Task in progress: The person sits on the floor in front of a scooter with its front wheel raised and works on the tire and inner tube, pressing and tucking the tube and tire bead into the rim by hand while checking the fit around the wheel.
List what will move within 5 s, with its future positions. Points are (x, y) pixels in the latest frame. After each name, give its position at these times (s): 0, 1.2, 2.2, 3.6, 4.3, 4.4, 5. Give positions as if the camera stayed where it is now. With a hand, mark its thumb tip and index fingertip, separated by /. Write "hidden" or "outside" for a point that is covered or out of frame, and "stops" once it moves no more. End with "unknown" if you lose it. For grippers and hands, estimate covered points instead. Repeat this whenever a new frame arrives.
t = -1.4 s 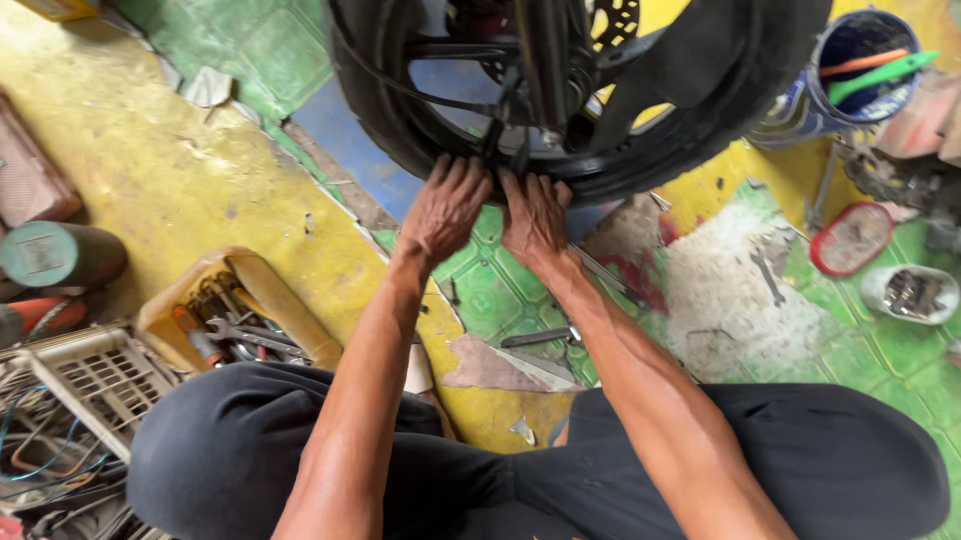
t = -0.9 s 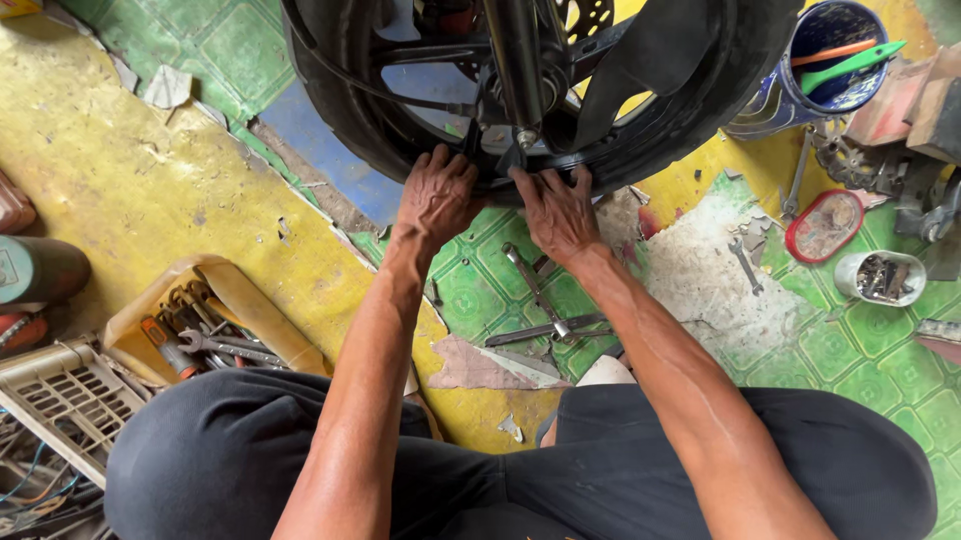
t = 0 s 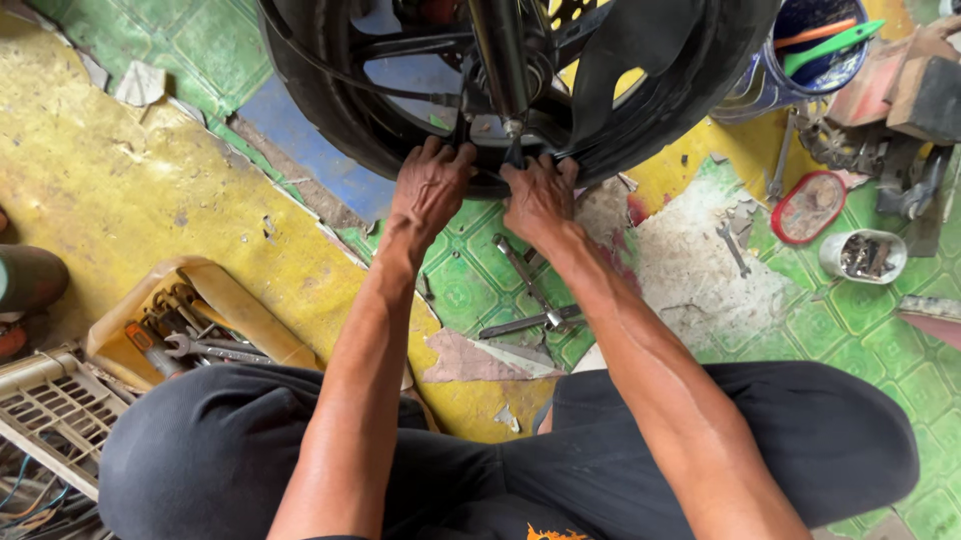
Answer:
black rubber inner tube: (619, 45) (623, 49) (619, 59) (618, 58) (618, 60) (615, 68) (634, 70)
left hand: (466, 173)/(466, 167) (483, 181)/(478, 167) (485, 180)/(484, 176) (482, 179)/(480, 176) (498, 199)/(490, 181) (497, 198)/(486, 182) (478, 174)/(481, 168)
right hand: (509, 199)/(504, 171) (527, 195)/(527, 171) (520, 201)/(523, 187) (508, 188)/(507, 167) (526, 186)/(510, 168) (516, 184)/(496, 160) (520, 181)/(510, 160)

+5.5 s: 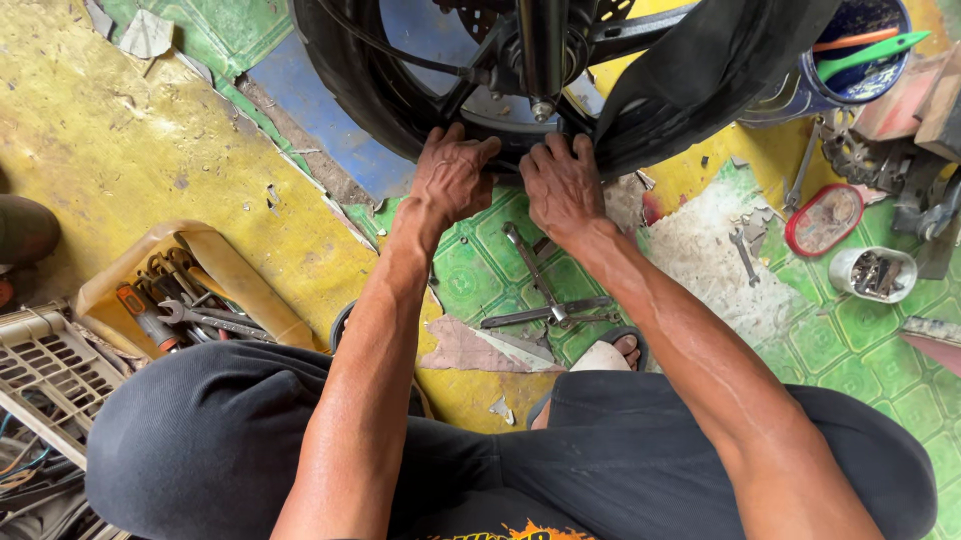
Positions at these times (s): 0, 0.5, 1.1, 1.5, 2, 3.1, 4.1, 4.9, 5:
black scooter wheel with tire: (553, 57) (555, 56) (560, 53) (543, 66) (547, 66) (539, 72) (543, 71) (549, 41) (549, 44)
black rubber inner tube: (668, 67) (658, 78) (656, 77) (647, 87) (642, 90) (642, 93) (658, 92) (630, 126) (625, 125)
left hand: (491, 181)/(490, 160) (470, 156)/(480, 142) (472, 165)/(489, 107) (517, 165)/(523, 131) (512, 160)/(512, 147) (529, 175)/(521, 176) (566, 177)/(570, 149) (528, 153)/(534, 139) (523, 167)/(530, 155)
right hand: (536, 182)/(533, 167) (514, 166)/(518, 160) (588, 208)/(572, 164) (574, 186)/(568, 148) (558, 186)/(551, 161) (566, 186)/(566, 183) (584, 191)/(584, 175) (547, 183)/(542, 162) (543, 186)/(539, 165)

